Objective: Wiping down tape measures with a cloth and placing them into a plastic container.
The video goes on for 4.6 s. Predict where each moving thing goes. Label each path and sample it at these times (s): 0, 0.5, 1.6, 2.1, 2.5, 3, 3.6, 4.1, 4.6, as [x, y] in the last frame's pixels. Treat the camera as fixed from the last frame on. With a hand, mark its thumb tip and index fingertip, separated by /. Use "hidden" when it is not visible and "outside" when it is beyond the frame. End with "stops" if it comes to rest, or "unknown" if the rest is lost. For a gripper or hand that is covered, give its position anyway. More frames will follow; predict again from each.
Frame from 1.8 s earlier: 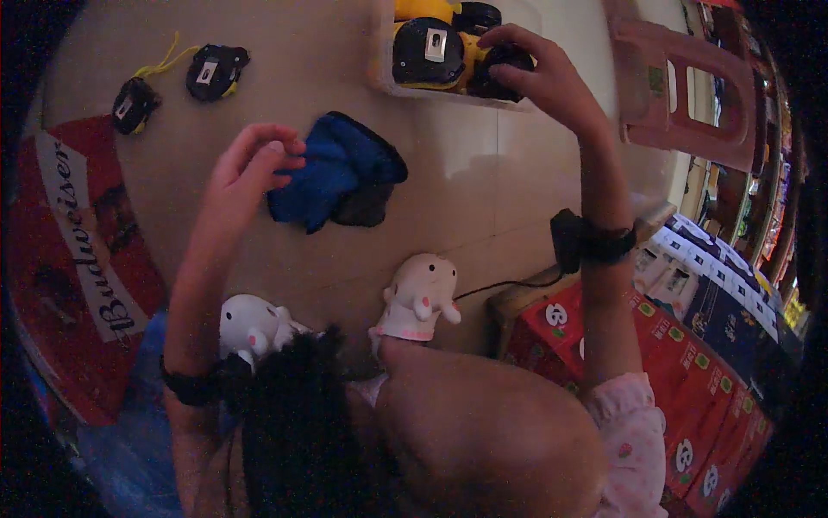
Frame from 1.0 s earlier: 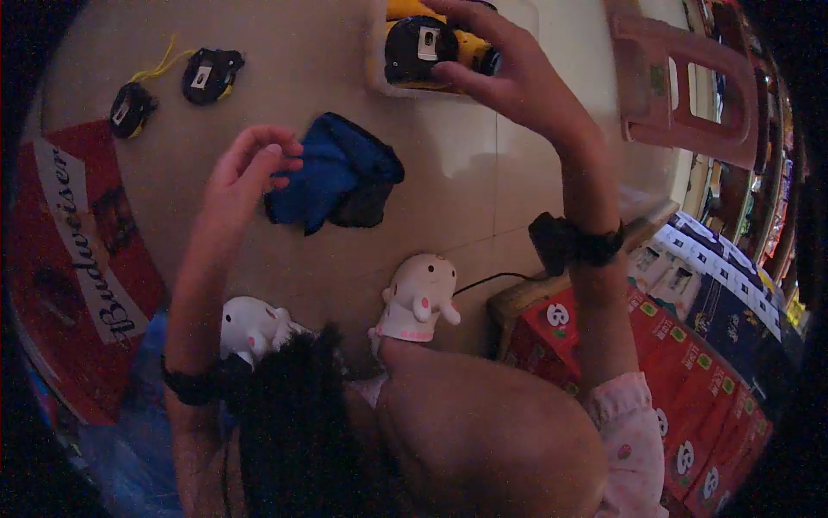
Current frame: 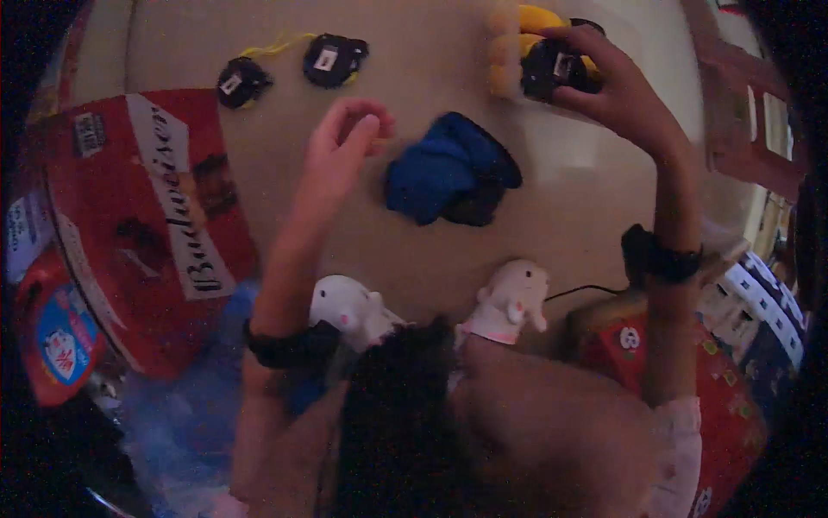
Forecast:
black and yellow tape measure: [241, 83] [226, 96] [408, 172] [460, 183] [437, 154] [488, 182] [461, 150] [437, 142] [470, 162]
blue and gray cloth: [452, 170] [452, 170] [546, 227] [528, 171] [522, 165] [493, 243] [511, 137] [508, 142] [512, 135]
left hand: [373, 118]/[378, 107] [243, 106]/[205, 78] [418, 234]/[358, 53] [461, 235]/[439, 73] [442, 200]/[414, 71] [446, 211]/[483, 154] [425, 151]/[419, 102] [410, 126]/[409, 90] [460, 162]/[446, 103]
right hand: [572, 93]/[553, 39] [501, 176]/[500, 146] [554, 248]/[543, 159] [516, 189]/[529, 97] [534, 131]/[493, 95] [514, 168]/[455, 159] [507, 173]/[494, 94] [512, 167]/[511, 101] [502, 126]/[503, 95]

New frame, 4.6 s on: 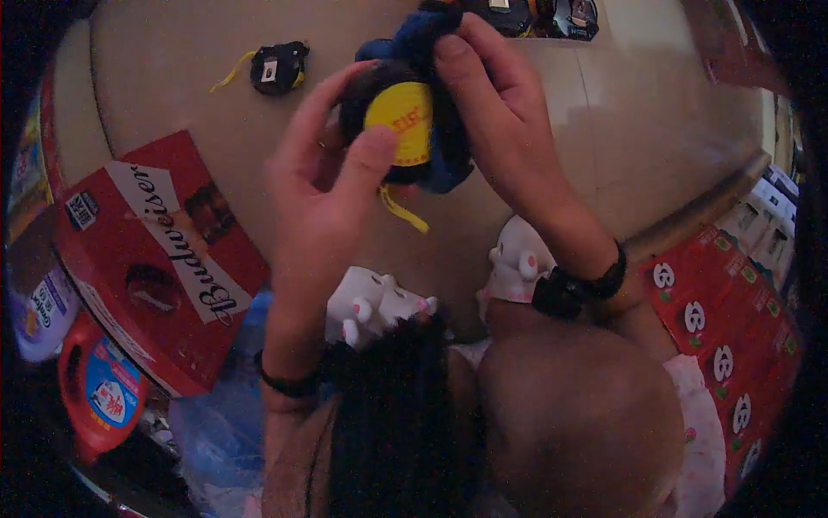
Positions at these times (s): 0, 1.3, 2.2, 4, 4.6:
black and yellow tape measure: [389, 119] [402, 150] [412, 138] [375, 126] [382, 131]
blue and gray cloth: [433, 78] [407, 74] [439, 84] [403, 94] [409, 78]
left hand: [384, 123]/[363, 71] [401, 149]/[373, 89] [425, 182]/[378, 80] [386, 145]/[362, 75] [396, 156]/[365, 79]
right hand: [426, 72]/[424, 42] [401, 107]/[403, 68] [426, 50]/[421, 52] [376, 56]/[379, 57] [373, 76]/[393, 66]

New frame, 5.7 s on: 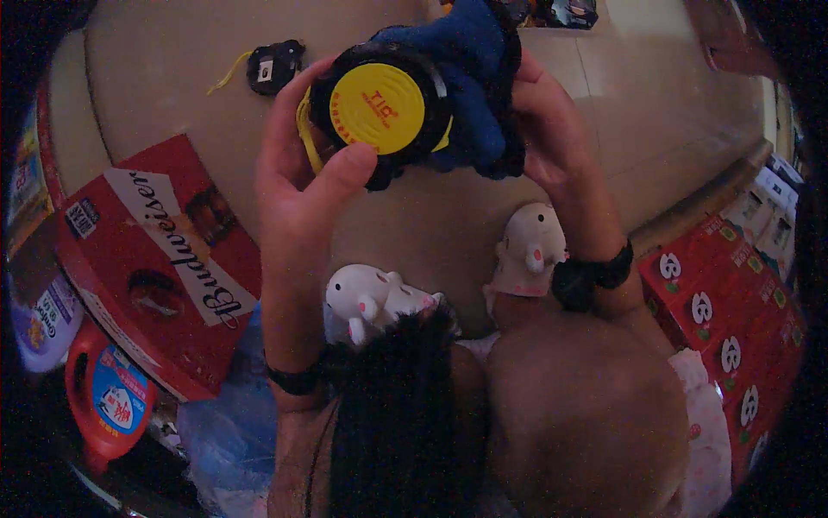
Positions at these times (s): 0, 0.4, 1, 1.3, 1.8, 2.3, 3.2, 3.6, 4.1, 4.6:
black and yellow tape measure: [380, 109] [382, 110] [377, 135] [401, 124] [387, 133] [407, 121] [392, 133] [385, 148] [396, 128] [416, 129]
blue and gray cloth: [476, 88] [445, 84] [385, 78] [430, 67] [427, 75] [440, 58] [377, 62] [389, 78] [412, 63] [425, 54]
left hand: [371, 143]/[329, 66] [388, 144]/[333, 61] [388, 160]/[359, 70] [390, 154]/[378, 71] [393, 142]/[352, 57] [398, 150]/[367, 68] [401, 153]/[381, 83] [397, 156]/[380, 89] [388, 155]/[384, 92] [384, 151]/[395, 101]
right hand: [492, 94]/[455, 30] [439, 99]/[432, 31] [403, 84]/[382, 55] [444, 71]/[421, 38] [414, 77]/[404, 52] [455, 60]/[440, 41] [427, 71]/[399, 61] [409, 104]/[388, 79] [473, 43]/[430, 34] [507, 55]/[439, 41]

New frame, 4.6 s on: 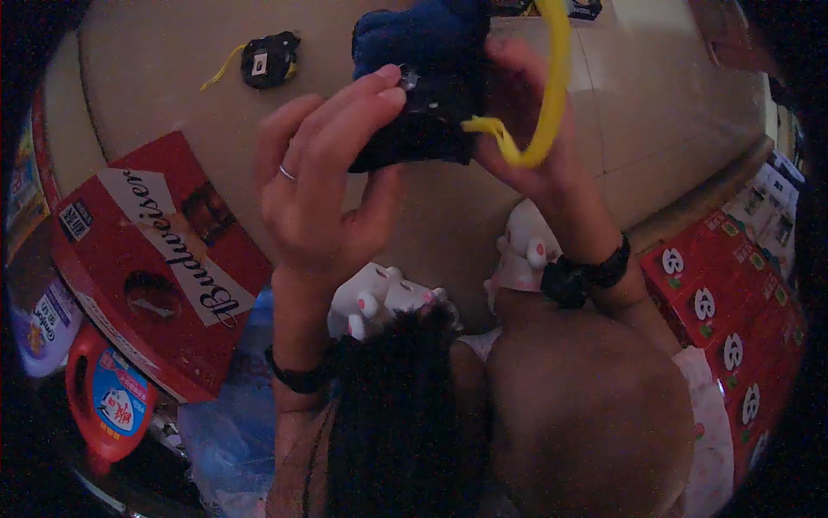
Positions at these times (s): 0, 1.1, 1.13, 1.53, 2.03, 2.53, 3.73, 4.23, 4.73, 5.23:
black and yellow tape measure: [417, 119] [414, 79] [412, 82] [377, 92] [382, 92] [360, 95] [379, 120] [375, 118] [360, 116] [335, 113]
blue and gray cloth: [424, 41] [400, 143] [394, 146] [434, 100] [456, 126] [445, 96] [419, 68] [410, 50] [405, 83] [424, 87]
left hand: [382, 143]/[393, 89] [467, 154]/[360, 35] [464, 154]/[357, 37] [448, 146]/[324, 43] [427, 152]/[331, 32] [397, 154]/[316, 62] [459, 180]/[354, 45] [453, 169]/[354, 47] [441, 200]/[331, 57] [362, 248]/[292, 55]
right hand: [511, 42]/[438, 28] [465, 22]/[434, 12] [465, 24]/[433, 12] [429, 83]/[391, 72] [453, 130]/[403, 88] [477, 88]/[424, 49] [408, 90]/[387, 65] [400, 72]/[378, 67] [386, 137]/[363, 72] [455, 42]/[394, 49]

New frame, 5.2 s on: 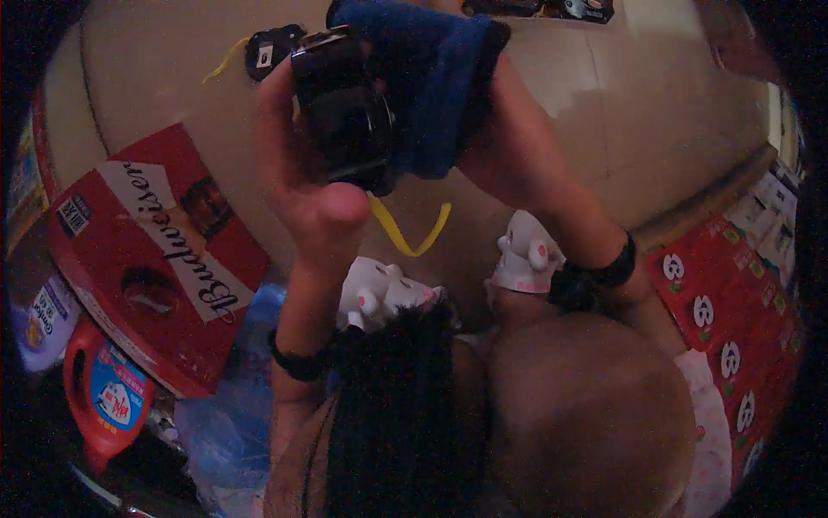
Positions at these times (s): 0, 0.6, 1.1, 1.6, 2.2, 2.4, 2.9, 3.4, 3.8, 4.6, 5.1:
black and yellow tape measure: [343, 110] [404, 114] [405, 117] [388, 111] [402, 110] [401, 100] [394, 122] [407, 112] [403, 113] [415, 123] [395, 118]
blue and gray cloth: [433, 84] [457, 71] [461, 87] [445, 84] [460, 47] [475, 51] [472, 74] [463, 63] [452, 72] [450, 37] [465, 65]
left hand: [369, 253]/[299, 48] [467, 172]/[432, 71] [435, 168]/[390, 46] [413, 157]/[385, 42] [417, 153]/[375, 33] [407, 138]/[349, 35] [415, 157]/[330, 61] [457, 167]/[369, 32] [439, 166]/[387, 48] [444, 188]/[347, 49] [413, 171]/[352, 56]
right hand: [467, 40]/[403, 44] [470, 51]/[386, 68] [448, 141]/[406, 83] [433, 133]/[402, 99] [466, 60]/[402, 65] [505, 43]/[417, 49] [547, 62]/[475, 32] [463, 143]/[431, 48] [434, 152]/[425, 46] [456, 65]/[436, 47] [477, 98]/[436, 44]

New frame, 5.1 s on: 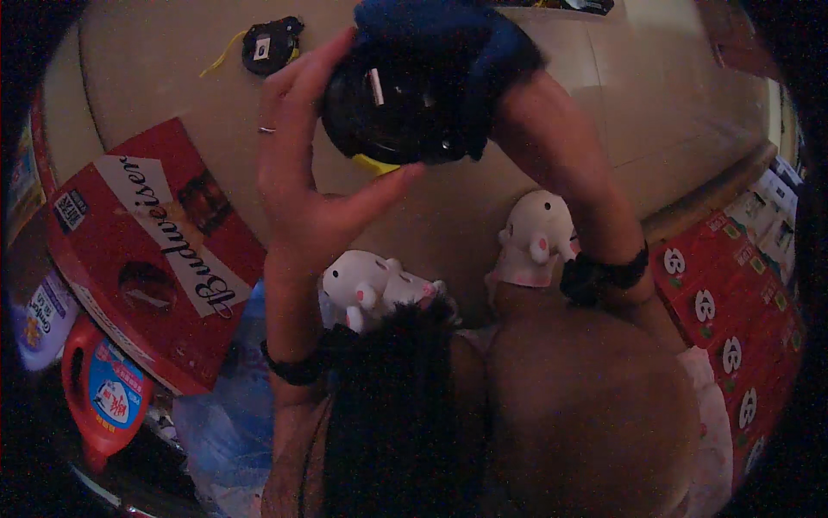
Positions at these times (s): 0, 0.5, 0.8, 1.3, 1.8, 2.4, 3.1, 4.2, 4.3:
black and yellow tape measure: [388, 106] [395, 116] [395, 107] [395, 92] [425, 132] [415, 110] [385, 97] [425, 107] [425, 107]
blue and gray cloth: [459, 52] [412, 28] [390, 64] [444, 33] [402, 30] [467, 47] [435, 50] [427, 15] [432, 16]
left hand: [408, 161]/[344, 45] [420, 156]/[354, 42] [405, 153]/[331, 50] [407, 141]/[345, 40] [425, 178]/[363, 56] [432, 169]/[346, 41] [406, 150]/[313, 35] [427, 168]/[367, 45] [429, 167]/[371, 43]
right hand: [471, 84]/[430, 33] [390, 78]/[385, 47] [393, 84]/[402, 31] [448, 47]/[416, 41] [406, 53]/[384, 50] [469, 72]/[425, 34] [442, 48]/[410, 35] [430, 37]/[412, 15] [428, 34]/[413, 10]

